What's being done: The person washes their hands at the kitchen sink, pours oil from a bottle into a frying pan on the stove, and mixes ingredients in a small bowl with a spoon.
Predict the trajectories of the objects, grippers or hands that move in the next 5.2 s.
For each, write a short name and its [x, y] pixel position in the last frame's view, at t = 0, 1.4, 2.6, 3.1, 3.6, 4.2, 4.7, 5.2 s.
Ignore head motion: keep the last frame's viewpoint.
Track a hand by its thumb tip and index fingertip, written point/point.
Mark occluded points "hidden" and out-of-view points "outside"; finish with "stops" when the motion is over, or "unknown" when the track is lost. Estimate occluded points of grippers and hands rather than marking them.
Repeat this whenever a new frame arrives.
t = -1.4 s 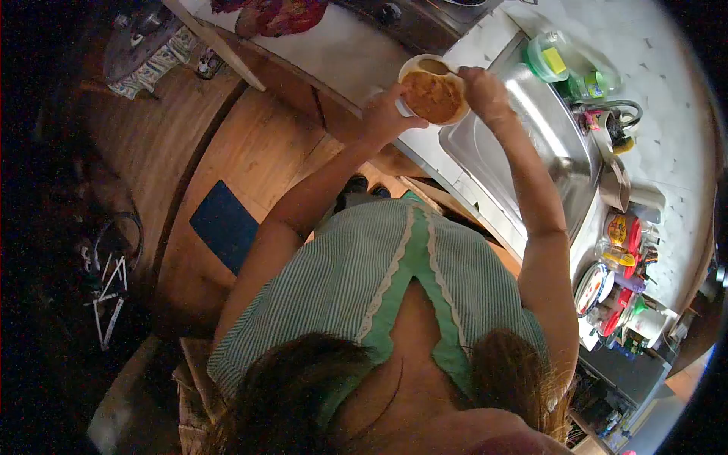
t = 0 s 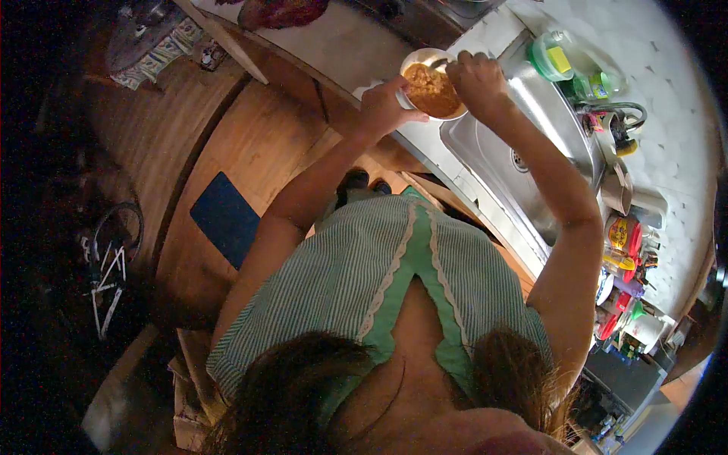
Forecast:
metal spoon: [448, 65] [458, 91] [461, 72] [455, 89] [448, 96] [461, 104] [459, 92] [465, 105]
left hand: [425, 120]/[407, 87] [425, 118]/[408, 92] [426, 117]/[409, 84] [413, 110]/[400, 94] [412, 111]/[402, 94] [420, 116]/[406, 94] [416, 112]/[406, 94] [377, 187]/[376, 184]
right hand: [460, 77]/[459, 75] [467, 97]/[462, 91] [448, 81]/[456, 81] [465, 93]/[463, 91] [463, 113]/[454, 105] [473, 111]/[469, 112] [468, 102]/[467, 101] [455, 211]/[454, 208]

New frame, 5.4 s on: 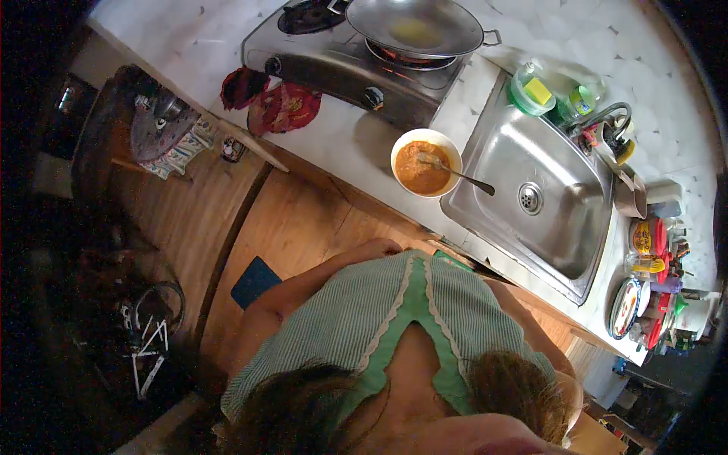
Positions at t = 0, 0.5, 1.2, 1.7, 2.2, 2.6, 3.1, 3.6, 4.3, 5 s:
metal spoon: [456, 173] [456, 173] [456, 173] [451, 171] [459, 154] [460, 159] [448, 145] [456, 163] [441, 175] [444, 183]
left hand: [401, 264]/[400, 261] [398, 269]/[399, 266] [400, 285]/[403, 275] [418, 203]/[416, 169] [414, 195]/[402, 146] [408, 190]/[397, 139] [405, 192]/[398, 143] [401, 189]/[397, 151] stops
right hand: [472, 296]/[472, 292] [480, 309]/[478, 305] [487, 297]/[487, 293] [481, 184]/[475, 171] [475, 169]/[467, 165] [476, 170]/[469, 164] [460, 159]/[455, 157] [462, 161]/[464, 165] [446, 174]/[447, 177] [456, 183]/[451, 181]

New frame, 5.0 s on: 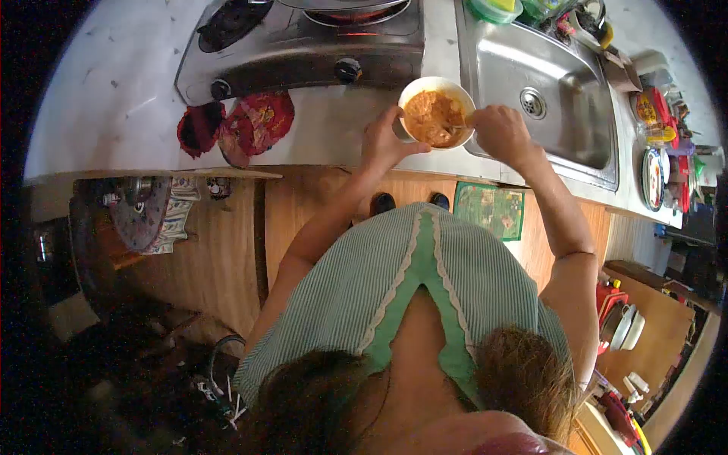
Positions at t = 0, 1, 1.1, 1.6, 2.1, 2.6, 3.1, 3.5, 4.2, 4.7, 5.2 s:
metal spoon: [463, 126] [465, 126] [466, 124] [471, 106] [455, 91] [454, 103] [462, 109] [456, 92] [463, 123] [464, 109] [461, 108]
right hand: [481, 124]/[474, 124] [486, 131]/[476, 129] [485, 126]/[476, 122] [488, 111]/[482, 108] [471, 101]/[467, 97] [454, 108]/[449, 104] [479, 119]/[475, 118] [473, 94]/[470, 94] [481, 124]/[474, 124] [486, 117]/[476, 113] [489, 121]/[479, 117]

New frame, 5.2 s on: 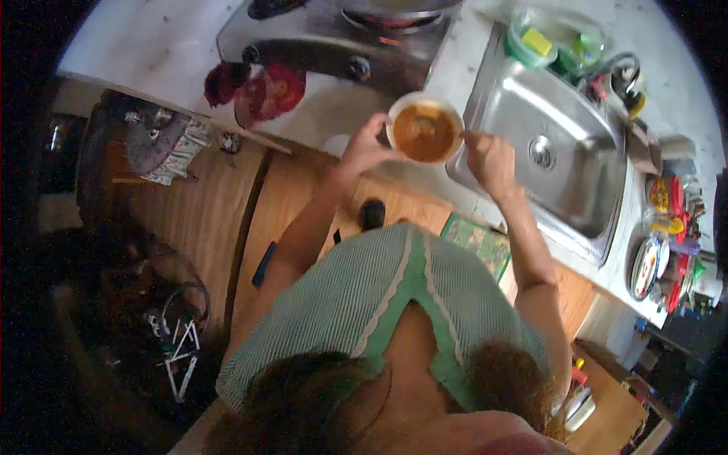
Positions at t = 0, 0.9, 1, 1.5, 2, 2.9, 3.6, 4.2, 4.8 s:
metal spoon: [452, 131] [442, 147] [446, 148] [431, 130] [440, 128] [437, 134] [432, 130] [442, 131] [441, 137]
right hand: [471, 149]/[463, 142] [464, 157]/[456, 153] [466, 154]/[456, 146] [443, 134]/[442, 130] [461, 130]/[461, 127] [460, 133]/[458, 130] [445, 131]/[445, 129] [458, 137]/[461, 134] [448, 139]/[452, 138]

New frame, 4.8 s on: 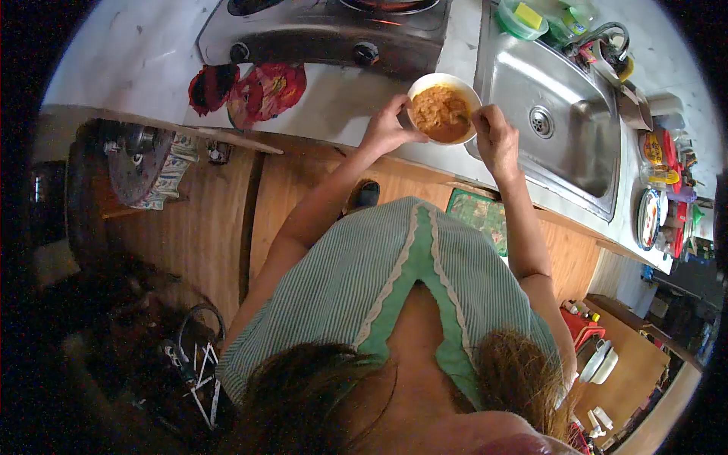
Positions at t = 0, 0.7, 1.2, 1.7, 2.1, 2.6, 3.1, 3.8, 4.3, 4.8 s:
metal spoon: [469, 116] [459, 105] [470, 104] [484, 113] [475, 101] [471, 94] [464, 86] [460, 99] [461, 97] [455, 83]
left hand: [424, 138]/[410, 103] [425, 139]/[410, 108] [424, 141]/[410, 108] [424, 140]/[410, 107] [423, 140]/[409, 106] [425, 141]/[412, 104] [425, 140]/[410, 105] [427, 140]/[399, 92] [429, 140]/[407, 91] [426, 140]/[413, 98]
right hand: [476, 117]/[480, 116] [472, 100]/[475, 93] [482, 91]/[485, 88] [498, 98]/[502, 96] [484, 93]/[491, 89] [483, 91]/[487, 90] [477, 87]/[478, 80] [471, 102]/[470, 93] [476, 95]/[477, 89] [471, 85]/[469, 78]

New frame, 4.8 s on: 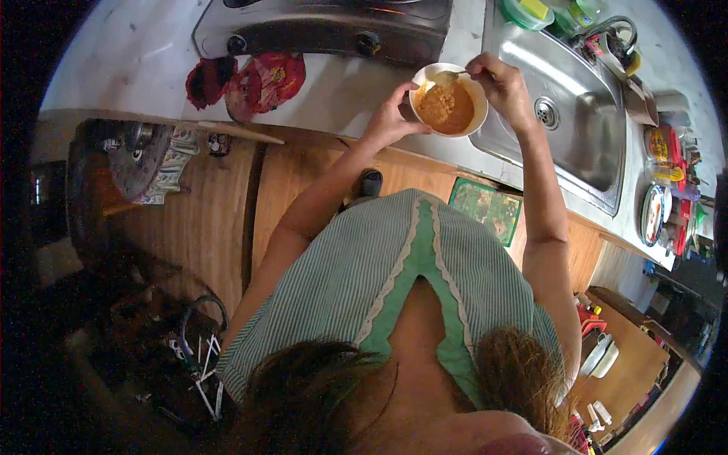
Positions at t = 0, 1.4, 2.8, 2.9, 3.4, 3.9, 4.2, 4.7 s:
metal spoon: [461, 74] [471, 90] [463, 88] [460, 99] [471, 92] [467, 114] [467, 100] [464, 98]
right hand: [477, 76]/[475, 69] [484, 90]/[486, 91] [476, 85]/[480, 79] [473, 97]/[475, 91] [488, 95]/[489, 95] [483, 113]/[485, 113] [480, 104]/[482, 103] [482, 97]/[484, 98]

